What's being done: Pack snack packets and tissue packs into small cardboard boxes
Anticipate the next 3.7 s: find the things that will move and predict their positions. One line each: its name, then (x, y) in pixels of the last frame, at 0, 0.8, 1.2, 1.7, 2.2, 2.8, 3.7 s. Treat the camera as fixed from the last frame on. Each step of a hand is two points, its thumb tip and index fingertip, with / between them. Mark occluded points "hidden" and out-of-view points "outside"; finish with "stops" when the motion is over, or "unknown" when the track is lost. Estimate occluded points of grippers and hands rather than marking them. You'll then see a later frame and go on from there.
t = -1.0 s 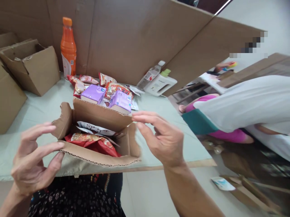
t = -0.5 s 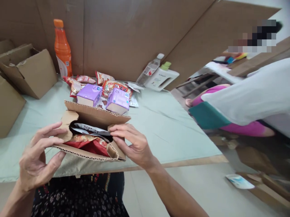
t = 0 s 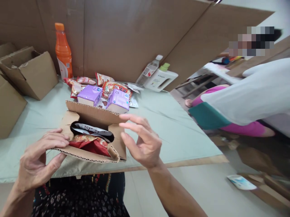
small cardboard box with taped flaps: (94, 136) (93, 133) (92, 135) (96, 137) (96, 139) (179, 143) (181, 93)
left hand: (64, 150)/(70, 146) (65, 137)/(63, 125) (70, 134)/(69, 120) (71, 132)/(79, 121) (71, 135)/(79, 122) (111, 147)/(116, 128) (98, 139)/(101, 132)
right hand: (122, 133)/(117, 127) (120, 142)/(123, 148) (107, 136)/(115, 111) (109, 171)/(105, 130) (111, 162)/(102, 138) (191, 159)/(200, 142) (186, 95)/(194, 91)

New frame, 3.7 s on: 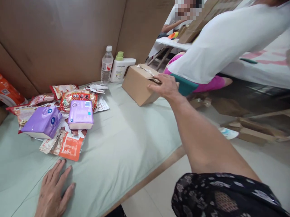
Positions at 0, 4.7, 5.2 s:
right hand: (147, 85)/(153, 79) (83, 129)/(73, 115) (86, 129)/(82, 112)

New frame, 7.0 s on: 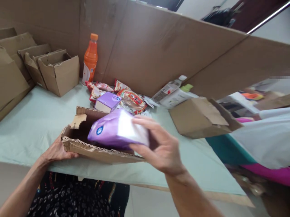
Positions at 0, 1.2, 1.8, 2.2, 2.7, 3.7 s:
purple tissue pack: (118, 130) (99, 142) (98, 140) (99, 139) (99, 138) (99, 141)
left hand: (78, 153)/(76, 135) (78, 154)/(78, 126) unknown
right hand: (130, 140)/(130, 121) (104, 146)/(92, 136) (100, 147)/(90, 133) (100, 145)/(93, 132) (97, 145)/(91, 131) (114, 117)/(110, 112)

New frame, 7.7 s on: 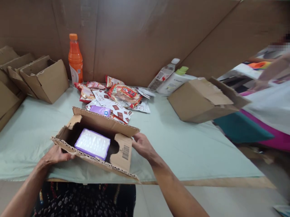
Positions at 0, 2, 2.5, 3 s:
small cardboard box with barcode flap: (97, 145) hidden (112, 164) (108, 164)
purple tissue pack: (93, 145) hidden (102, 160) (103, 159)
purple tissue pack: (100, 113) (103, 118) stops
right hand: (124, 138)/(119, 133) (103, 123)/(104, 119) (132, 131)/(132, 137) (111, 173)/(124, 183)

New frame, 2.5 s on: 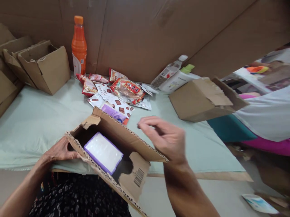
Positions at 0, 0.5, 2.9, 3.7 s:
small cardboard box with barcode flap: (113, 157) (110, 156) (90, 143) (90, 144)
purple tissue pack: (103, 153) (105, 152) (86, 141) (84, 143)
left hand: (84, 155)/(87, 134) (83, 154)/(85, 129) (70, 147)/(76, 129) (62, 151)/(64, 116)
right hand: (139, 125)/(138, 131) (114, 166)/(127, 175) (118, 130)/(110, 125) (124, 132)/(115, 125)

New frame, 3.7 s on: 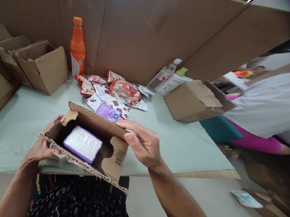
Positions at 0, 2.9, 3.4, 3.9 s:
small cardboard box with barcode flap: (88, 145) (87, 148) (90, 154) hidden
purple tissue pack: (108, 113) hidden (111, 138) (102, 135)
left hand: (60, 153)/(62, 117) (59, 153)/(74, 117) (62, 153)/(73, 118) unknown

